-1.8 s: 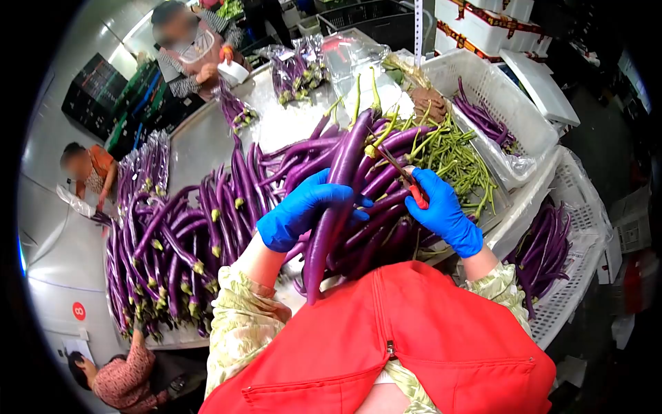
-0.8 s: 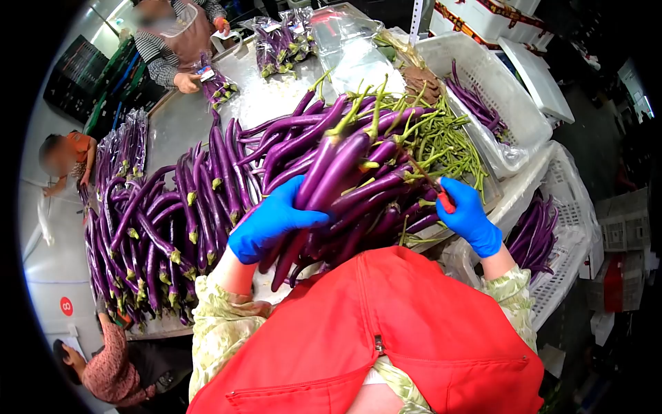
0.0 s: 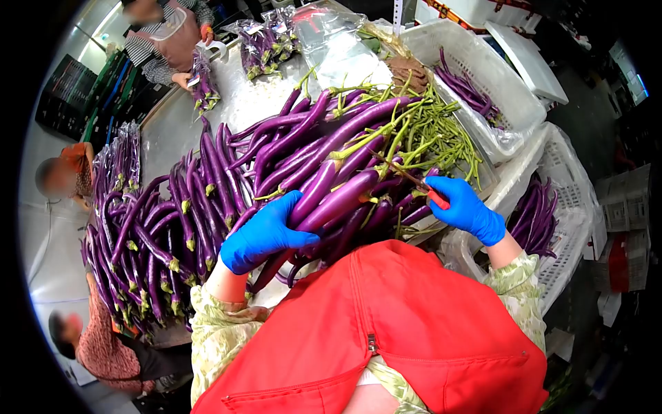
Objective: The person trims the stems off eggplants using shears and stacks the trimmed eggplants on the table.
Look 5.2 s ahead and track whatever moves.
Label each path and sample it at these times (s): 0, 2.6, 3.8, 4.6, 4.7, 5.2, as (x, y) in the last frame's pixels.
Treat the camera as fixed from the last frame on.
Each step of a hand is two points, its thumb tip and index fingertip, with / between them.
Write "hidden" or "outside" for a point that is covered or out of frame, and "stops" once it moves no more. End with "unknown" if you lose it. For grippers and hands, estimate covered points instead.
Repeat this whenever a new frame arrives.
red-handled shears: (419, 183) (438, 143) (437, 145) (432, 141) (432, 141) (441, 157)
bunch of purple eggplants: hidden (281, 128) (305, 129) (288, 120) (291, 117) (257, 112)
left hand: (320, 239)/(319, 203) (143, 145)/(143, 134) (315, 141)/(308, 123) (294, 134)/(289, 108) (294, 133)/(290, 102) (270, 124)/(254, 91)
right hand: (432, 206)/(424, 182) (421, 161)/(421, 147) (417, 163)/(417, 151) (415, 161)/(415, 151) (416, 160)/(415, 151) (421, 184)/(424, 159)

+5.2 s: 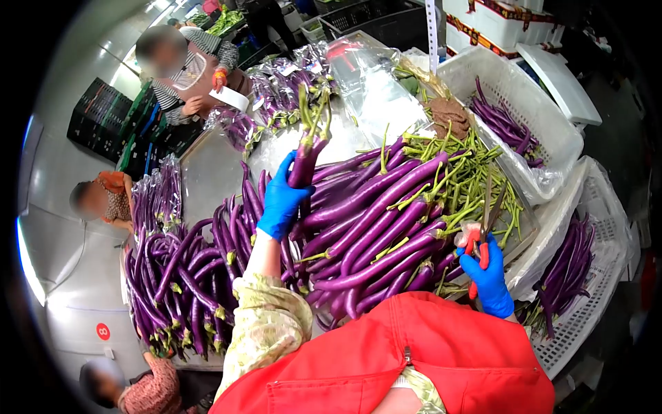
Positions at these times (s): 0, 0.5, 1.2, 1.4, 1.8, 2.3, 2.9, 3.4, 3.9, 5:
red-handled shears: (483, 230) (472, 250) (467, 255) (470, 254) (472, 260) (476, 267) (453, 259) (458, 265) (461, 271) (471, 275)
bunch of purple eggplants: (300, 176) (370, 239) (385, 233) (389, 233) (388, 236) (388, 265) (375, 277) (370, 256) (375, 247) (373, 244)
left hand: (314, 188)/(295, 153) (371, 236)/(382, 197) (387, 221)/(408, 199) (391, 238)/(404, 195) (397, 251)/(402, 213) (394, 277)/(403, 243) (382, 280)/(388, 252) (377, 262)/(375, 226) (377, 252)/(378, 215) (381, 254)/(379, 218)
right hand: (462, 258)/(467, 232) (469, 264)/(474, 237) (465, 265)/(472, 246) (469, 268)/(474, 249) (471, 280)/(477, 255) (472, 272)/(479, 248) (450, 282)/(451, 250) (456, 288)/(454, 255) (464, 291)/(466, 266) (465, 301)/(461, 283)

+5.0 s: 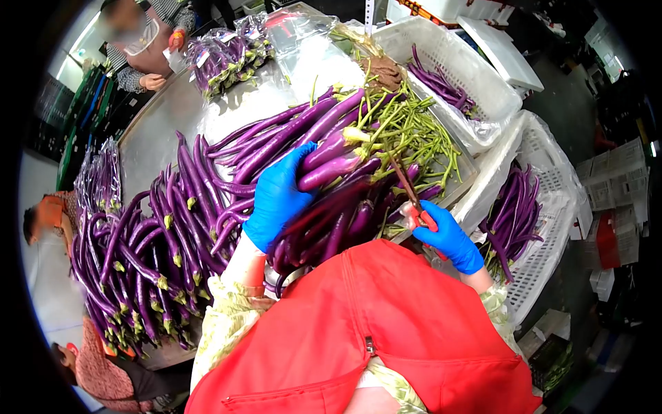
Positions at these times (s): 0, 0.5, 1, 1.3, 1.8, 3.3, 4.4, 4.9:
red-handled shears: (414, 202) (407, 206) (399, 217) (406, 219) (407, 224) (391, 200) (384, 185) (396, 180)
bunch of purple eggplants: (306, 171) (315, 181) (313, 187) (311, 192) (315, 192) (73, 271) (85, 288) hidden
left hand: (316, 183)/(311, 144) (322, 191)/(321, 156) (314, 196)/(309, 164) (313, 198)/(306, 170) (317, 199)/(310, 172) (55, 273)/(57, 270) (78, 303)/(88, 307) (148, 156)/(153, 145)
right hand: (413, 229)/(404, 211) (414, 233)/(403, 217) (406, 245)/(400, 234) (411, 259)/(404, 248) (418, 267)/(409, 257) (387, 209)/(380, 188) (371, 208)/(370, 186) (378, 202)/(381, 181)

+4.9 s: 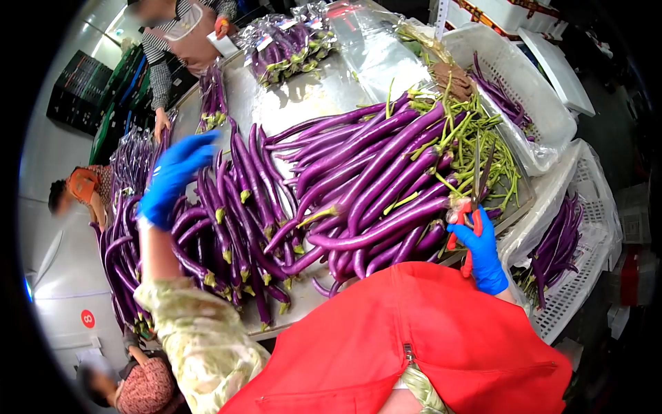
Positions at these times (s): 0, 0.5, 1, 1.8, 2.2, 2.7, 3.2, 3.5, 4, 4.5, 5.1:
red-handled shears: (474, 207) (477, 203) (470, 199) (483, 202) (485, 219) (474, 215) (465, 217) (469, 215) (479, 199) (477, 182) (476, 190)
bunch of purple eggplants: (331, 126) (349, 126) (342, 134) (326, 137) (360, 170) (369, 163) (384, 206) (393, 201) (338, 105) (349, 94) (374, 159)
left hand: (207, 151)/(213, 137) (360, 123)/(342, 127) (351, 139)/(354, 138) (336, 171)/(333, 128) (369, 205)/(368, 151) (377, 183)/(382, 145) (387, 218)/(399, 182) (389, 213)/(401, 180) (346, 108)/(352, 97) (356, 94)/(365, 77) (382, 160)/(407, 135)
right hand: (455, 227)/(459, 205) (461, 224)/(465, 209) (457, 216)/(461, 198) (467, 224)/(472, 203) (469, 243)/(474, 221) (462, 244)/(464, 221) (462, 245)/(463, 215) (469, 237)/(468, 221) (468, 221)/(469, 203) (469, 208)/(470, 187) (474, 208)/(477, 191)

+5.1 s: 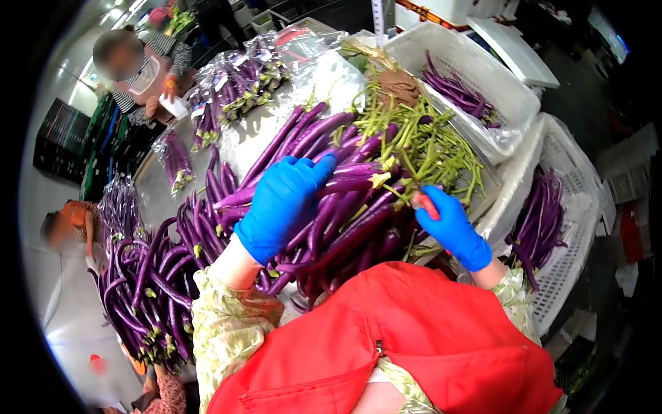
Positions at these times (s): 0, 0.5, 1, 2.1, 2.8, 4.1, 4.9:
red-handled shears: (418, 191) (426, 178) (418, 177) (421, 204) (402, 194) (420, 187) (424, 184)
bunch of purple eggplants: (310, 182) (286, 132) (256, 123) (237, 216) (102, 313) hidden hidden
left hand: (312, 183)/(329, 156) (279, 130)/(279, 125) (259, 129)/(258, 114) (254, 225)/(232, 188) (88, 298)/(91, 292) (263, 156)/(259, 145) (303, 133)/(299, 132)
right hand: (418, 210)/(420, 193) (415, 198)/(417, 184) (413, 207)/(410, 186) (407, 215)/(407, 194) (393, 215)/(388, 195) (406, 211)/(406, 194) (409, 209)/(408, 193)

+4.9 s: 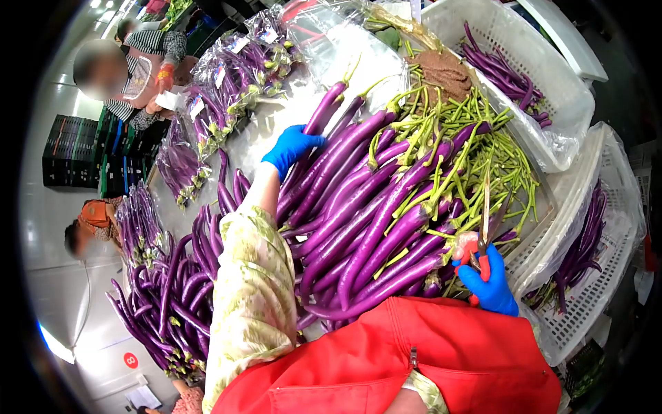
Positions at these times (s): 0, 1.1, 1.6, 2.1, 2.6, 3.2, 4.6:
red-handled shears: (482, 240) (477, 277) (466, 294) (475, 295) (479, 314) (466, 304) (443, 305)
bunch of purple eggplants: (308, 140) (268, 167) (323, 259) (341, 275) (359, 298) (346, 298) (356, 307)
left hand: (326, 141)/(321, 136) (276, 228)/(247, 180) (345, 374)/(347, 335) (354, 376)/(358, 340) (365, 393)/(382, 359) (356, 383)/(363, 354) (368, 389)/(378, 350)
right hand: (461, 272)/(462, 249) (465, 305)/(473, 277) (462, 314)/(468, 290) (481, 310)/(481, 292) (487, 317)/(477, 312) (473, 316)/(470, 307) (448, 324)/(446, 298)

